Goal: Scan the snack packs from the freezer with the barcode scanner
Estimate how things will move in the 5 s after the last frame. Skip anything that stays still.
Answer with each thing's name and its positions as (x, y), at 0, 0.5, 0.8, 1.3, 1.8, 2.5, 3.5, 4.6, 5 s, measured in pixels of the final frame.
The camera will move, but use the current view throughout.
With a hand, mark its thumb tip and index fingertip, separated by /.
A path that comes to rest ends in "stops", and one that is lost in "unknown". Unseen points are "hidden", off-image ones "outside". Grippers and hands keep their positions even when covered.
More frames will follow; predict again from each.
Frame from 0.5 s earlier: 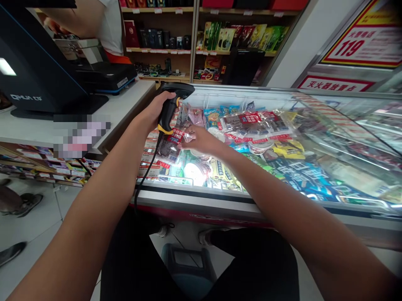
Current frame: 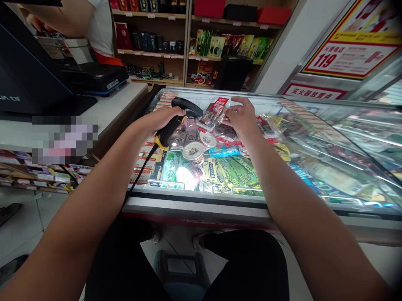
black and yellow barcode scanner: (174, 121) (180, 126) (180, 119) (201, 119) (244, 105) (231, 136) (233, 135) (228, 142) (228, 138)
clear snack pack with red label: (214, 115) (214, 115) (211, 119) (234, 126) (206, 128) (192, 132) hidden (152, 122) (152, 122)
left hand: (185, 112)/(183, 121) (193, 119)/(192, 127) (190, 109)/(187, 116) (209, 127)/(210, 119) (195, 142)/(199, 132) (198, 140)/(195, 132) (166, 129)/(164, 123) (186, 138)/(182, 133) (184, 139)/(181, 131)
right hand: (224, 110)/(228, 99) (224, 111)/(228, 101) (223, 115)/(227, 101) (188, 114)/(189, 117) (236, 96)/(237, 103) (216, 129)/(220, 134) (218, 138)/(225, 141) (211, 133)/(216, 140) (213, 131)/(217, 138)

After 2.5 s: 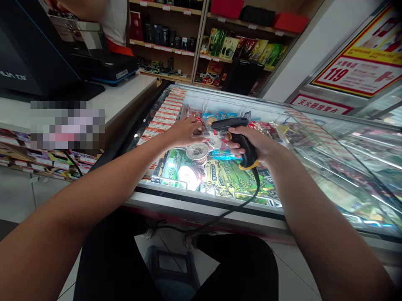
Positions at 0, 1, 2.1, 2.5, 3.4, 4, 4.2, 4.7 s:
black and yellow barcode scanner: (241, 140) (242, 139) (237, 146) (237, 142) (234, 141) (241, 142) (241, 142) (250, 133)
clear snack pack with red label: (200, 132) hidden (160, 118) stops
clear snack pack with red label: hidden hidden (192, 127) (191, 127) (180, 121) stops
clear snack pack with red label: hidden hidden hidden hidden (211, 142) (199, 123) (196, 122) (190, 119)
left hand: (205, 141)/(202, 132) (173, 126)/(171, 120) (193, 137)/(189, 132) (191, 138)/(188, 129) (207, 155)/(213, 143) (213, 154)/(209, 133) unknown
right hand: (226, 132)/(230, 137) (227, 141)/(232, 144) (221, 135)/(224, 142) (223, 134)/(225, 141) (223, 135)/(220, 136) (229, 132)/(226, 140) (229, 131)/(228, 143) (241, 126)/(239, 134)

